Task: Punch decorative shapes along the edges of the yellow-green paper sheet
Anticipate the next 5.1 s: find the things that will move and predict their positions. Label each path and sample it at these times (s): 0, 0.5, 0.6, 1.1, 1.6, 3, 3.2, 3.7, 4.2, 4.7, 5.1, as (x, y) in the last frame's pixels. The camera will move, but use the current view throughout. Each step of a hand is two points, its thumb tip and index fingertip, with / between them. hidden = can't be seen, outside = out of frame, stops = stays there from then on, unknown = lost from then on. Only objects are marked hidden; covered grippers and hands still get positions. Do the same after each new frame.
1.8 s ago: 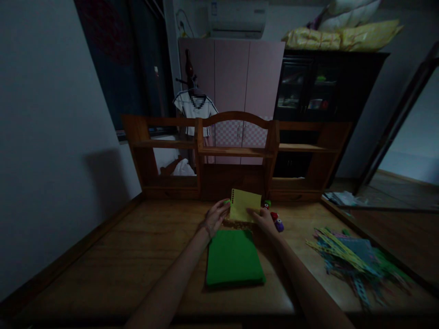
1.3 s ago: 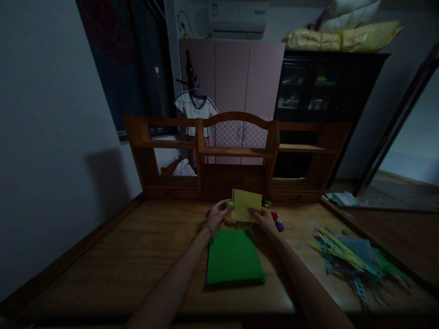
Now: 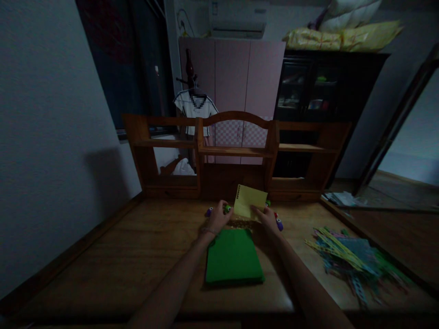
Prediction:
yellow-green paper sheet: (250, 203) (267, 194) (270, 195) (260, 196) (244, 207) (219, 190) (218, 192) (225, 192) (230, 191) (229, 187) (234, 187)
purple craft punch: hidden (249, 209) (249, 209) (249, 209) hidden (244, 203) (244, 204) (243, 205) (246, 203) (239, 206) (236, 208)
left hand: (233, 210)/(229, 206) (230, 205)/(229, 205) (221, 200)/(223, 201) (216, 199)/(217, 198) (233, 203)/(235, 204) (219, 198)/(227, 206) (221, 198)/(226, 213) (227, 201)/(232, 214) (229, 203)/(229, 209) (225, 200)/(227, 203) (227, 201)/(229, 198)
right hand: (253, 207)/(251, 206) (266, 202)/(263, 200) (268, 201)/(266, 198) (263, 202)/(261, 202) (250, 211)/(248, 208) (244, 202)/(242, 201) (243, 206)/(242, 202) (245, 204)/(242, 202) (248, 203)/(245, 200) (238, 211)/(239, 204) (237, 211)/(236, 207)

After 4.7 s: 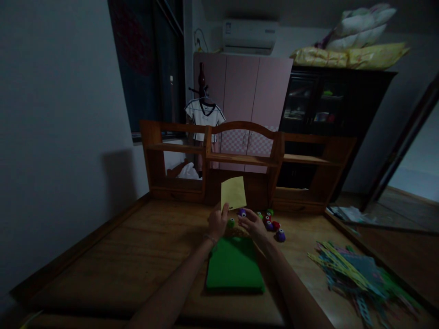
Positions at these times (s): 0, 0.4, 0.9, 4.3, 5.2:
yellow-green paper sheet: (233, 194) (238, 194) (237, 197) (237, 201) (239, 202)
left hand: (229, 206)/(230, 209) (231, 207)/(233, 205) (236, 211)/(237, 209) (239, 213)/(239, 218) (240, 214)/(241, 218)

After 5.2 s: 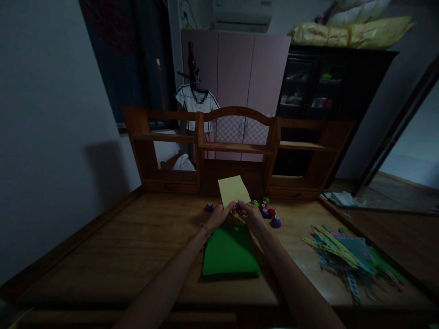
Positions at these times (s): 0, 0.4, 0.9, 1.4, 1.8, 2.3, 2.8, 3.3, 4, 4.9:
purple craft punch: (239, 206) (239, 206) (238, 206) (242, 204) (248, 201) (247, 201) (245, 201) (247, 201) (247, 200) (238, 202)
left hand: (235, 203)/(236, 207) (236, 203)/(237, 202) (231, 201)/(232, 202) (227, 198)/(228, 201) (227, 199)/(229, 202) (228, 200)/(229, 201) (228, 200)/(229, 202) (227, 200)/(229, 202) (228, 201)/(229, 205) (228, 198)/(231, 208)
right hand: (239, 202)/(242, 207) (239, 203)/(244, 209) (237, 206)/(237, 208) (244, 199)/(241, 202) (253, 194)/(244, 202) (252, 194)/(242, 203) (249, 196)/(244, 200) (253, 194)/(246, 198) (249, 197)/(246, 199) (241, 201)/(239, 200)

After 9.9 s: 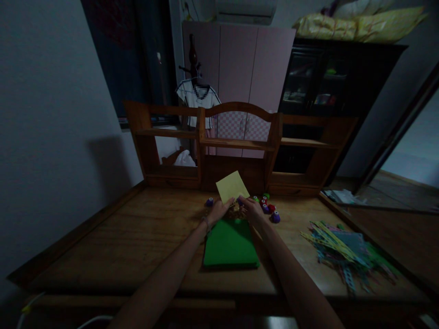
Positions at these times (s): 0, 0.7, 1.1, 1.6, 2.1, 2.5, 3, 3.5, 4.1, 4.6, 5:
purple craft punch: (240, 201) (242, 202) (241, 201) (243, 199) (246, 197) (246, 198) (247, 194) (242, 198) (239, 197) stops
right hand: (241, 198)/(241, 202) (242, 198)/(247, 204) (241, 199)/(245, 205) (245, 195)/(242, 198) (251, 190)/(244, 198) (252, 190)/(245, 198) (248, 194)/(247, 190) (245, 197)/(242, 195) (243, 197)/(241, 195) unknown

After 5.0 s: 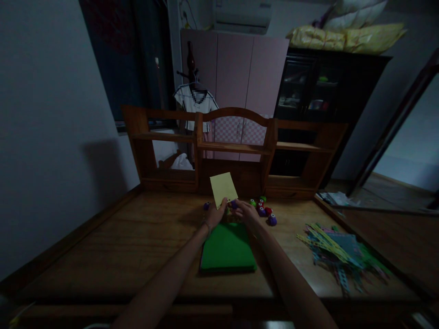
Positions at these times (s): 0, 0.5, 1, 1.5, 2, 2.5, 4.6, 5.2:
left hand: (227, 199)/(228, 200) (227, 199)/(228, 199) (228, 200)/(229, 201) (227, 199)/(227, 199) (227, 199)/(228, 200) (227, 199)/(228, 200) (234, 204)/(236, 208) (226, 199)/(228, 202)

